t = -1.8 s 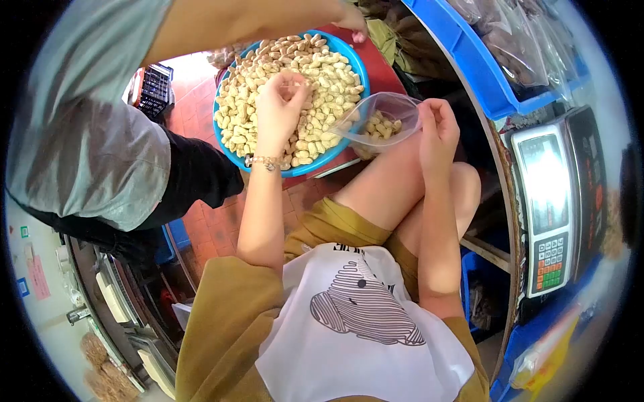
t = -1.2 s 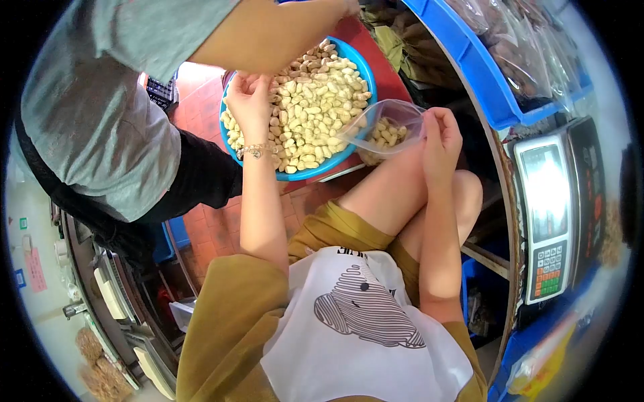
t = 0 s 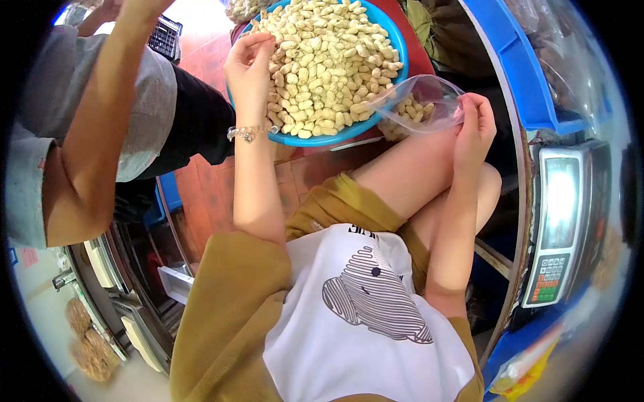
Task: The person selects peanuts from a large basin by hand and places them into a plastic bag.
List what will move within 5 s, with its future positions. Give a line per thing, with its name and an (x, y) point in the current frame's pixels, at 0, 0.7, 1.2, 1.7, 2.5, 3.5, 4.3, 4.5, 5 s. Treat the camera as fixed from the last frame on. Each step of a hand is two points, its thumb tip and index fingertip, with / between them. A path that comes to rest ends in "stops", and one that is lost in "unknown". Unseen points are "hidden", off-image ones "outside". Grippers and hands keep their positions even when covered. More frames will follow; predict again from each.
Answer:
clear plastic zip bag: (417, 109) (416, 106) (417, 106) (416, 106) (416, 105) (420, 116) (443, 111) (431, 115) (438, 106)
handful of peanuts: hidden hidden hidden (317, 38) (267, 32) (412, 58) (435, 96) (426, 97) (433, 98)
left hand: (269, 42)/(268, 38) (334, 64)/(299, 19) (336, 60)/(319, 33) (329, 49)/(320, 30) (253, 13)/(262, 15) (408, 27)/(410, 32) (439, 101)/(445, 92) (439, 102)/(440, 92) (440, 109)/(430, 97)
right hand: (467, 97)/(460, 97) (464, 96)/(456, 98) (463, 96)/(455, 98) (461, 95)/(454, 98) (461, 97)/(454, 99) (447, 100)/(446, 106) (465, 96)/(462, 104) stops

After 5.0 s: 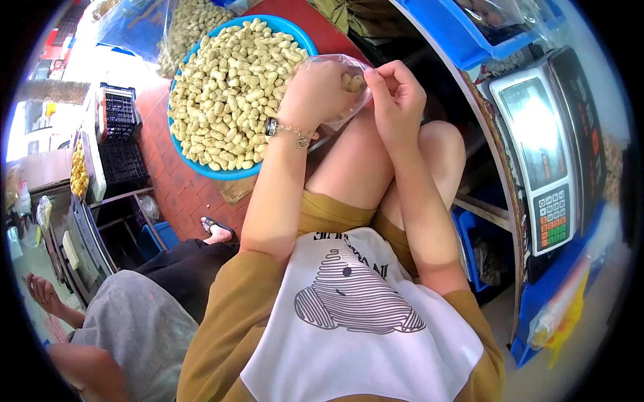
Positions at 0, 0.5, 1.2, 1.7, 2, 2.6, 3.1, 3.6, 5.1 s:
clear plastic zip bag: (347, 90) (345, 86) (335, 84) (329, 86) (335, 90) (353, 94) (365, 93) (365, 94) (358, 94)
left hand: (359, 90)/(347, 82) (317, 87)/(329, 72) (177, 122)/(177, 121) (247, 104)/(247, 99) (290, 105)/(298, 97) (336, 103)/(334, 88) (365, 105)/(368, 96) (364, 97)/(363, 88) (348, 124)/(340, 100)
right hand: (368, 70)/(370, 81) (382, 64)/(383, 73) (384, 64)/(382, 64) (383, 71)/(381, 70) (383, 81)/(381, 76) (389, 91)/(389, 83) (399, 90)/(399, 84) (395, 85)/(397, 84) (394, 79)/(395, 76)

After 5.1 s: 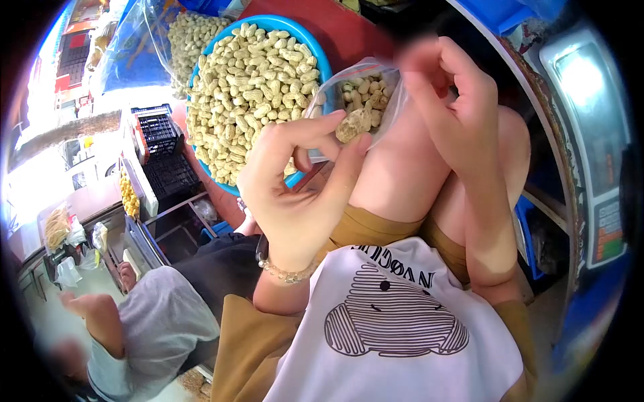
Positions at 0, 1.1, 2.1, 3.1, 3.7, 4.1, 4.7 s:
clear plastic zip bag: (362, 100) (358, 106) (358, 104) (343, 99) (341, 97) stops
left hand: (352, 149)/(332, 124) (311, 121)/(306, 118) (152, 297)/(110, 321) (160, 367)/(122, 375) (167, 173)/(170, 172) (201, 152)/(186, 145) (232, 132)/(220, 125)
right hand: (408, 69)/(407, 64) (428, 54)/(430, 43) (419, 64)/(426, 58) (396, 54)/(391, 49) (379, 51)/(377, 49) (376, 49)/(375, 52) (374, 53)/(373, 53)

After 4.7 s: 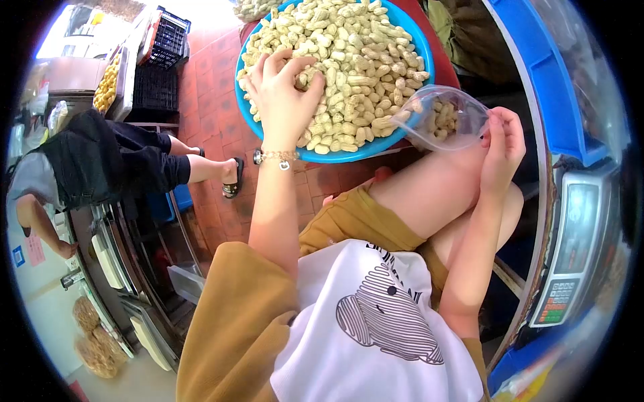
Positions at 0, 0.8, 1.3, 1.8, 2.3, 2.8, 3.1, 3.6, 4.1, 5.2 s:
clear plastic zip bag: (441, 119) (440, 118) (439, 119) (439, 118) (437, 119) (438, 118) (438, 118) (436, 119) (435, 118) (457, 126)
handful of peanuts: hidden hidden hidden hidden hidden hidden (321, 62) (275, 59) (312, 80) (454, 86)
left hand: (320, 78)/(311, 63) (321, 78)/(311, 53) (332, 85)/(325, 57) (334, 85)/(332, 58) (345, 86)/(334, 56) (345, 82)/(343, 66) (335, 62)/(330, 50) (256, 35)/(269, 33) (291, 52)/(311, 42) (444, 52)/(461, 51)

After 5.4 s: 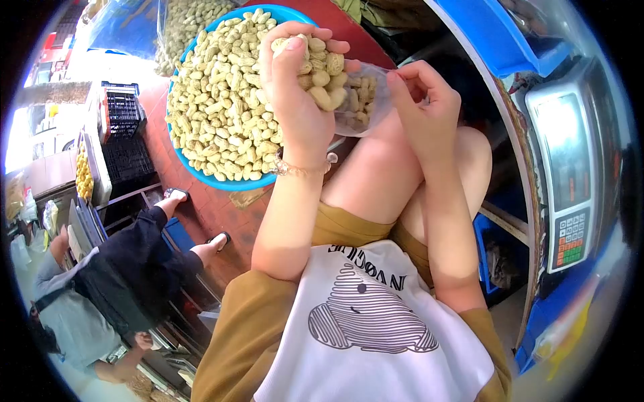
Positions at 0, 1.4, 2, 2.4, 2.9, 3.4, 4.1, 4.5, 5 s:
clear plastic zip bag: (362, 100) (329, 86) (343, 99) (339, 100) (338, 102) (340, 100) (338, 101) stops
left hand: (290, 42)/(310, 26) (373, 123)/(375, 112) (287, 127)/(231, 99) (266, 111)/(245, 86) (267, 107)/(250, 97) (264, 111)/(254, 99) (263, 104)/(260, 98) (273, 105)/(265, 100) (243, 90)/(238, 93)

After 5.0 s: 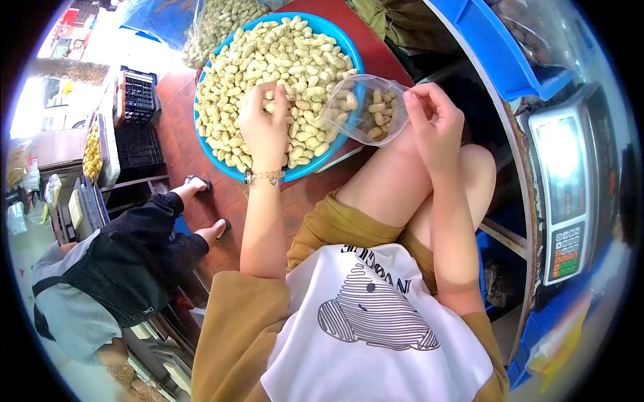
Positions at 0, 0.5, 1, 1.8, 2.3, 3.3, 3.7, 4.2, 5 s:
clear plastic zip bag: (367, 111) (366, 110) (364, 110) (384, 109) (397, 114) (392, 110) stops
handful of peanuts: (270, 100) (229, 100) (221, 99) (337, 76) (353, 78) (350, 73) (355, 73) (355, 70) (362, 78)
left hand: (282, 88)/(276, 90) (199, 85)/(212, 79) (184, 84)/(195, 81) (288, 40)/(318, 39) (314, 48)/(337, 45) (321, 46)/(348, 52) (326, 49)/(352, 51) (323, 49)/(352, 56) (333, 54)/(355, 57)
right hand: (407, 92)/(408, 100) (406, 92)/(407, 97) (405, 93)/(406, 96) (417, 95)/(423, 84) (386, 113)/(397, 101) (407, 107)/(418, 105) (411, 102)/(420, 103) (412, 102)/(419, 103) (417, 91)/(421, 91)

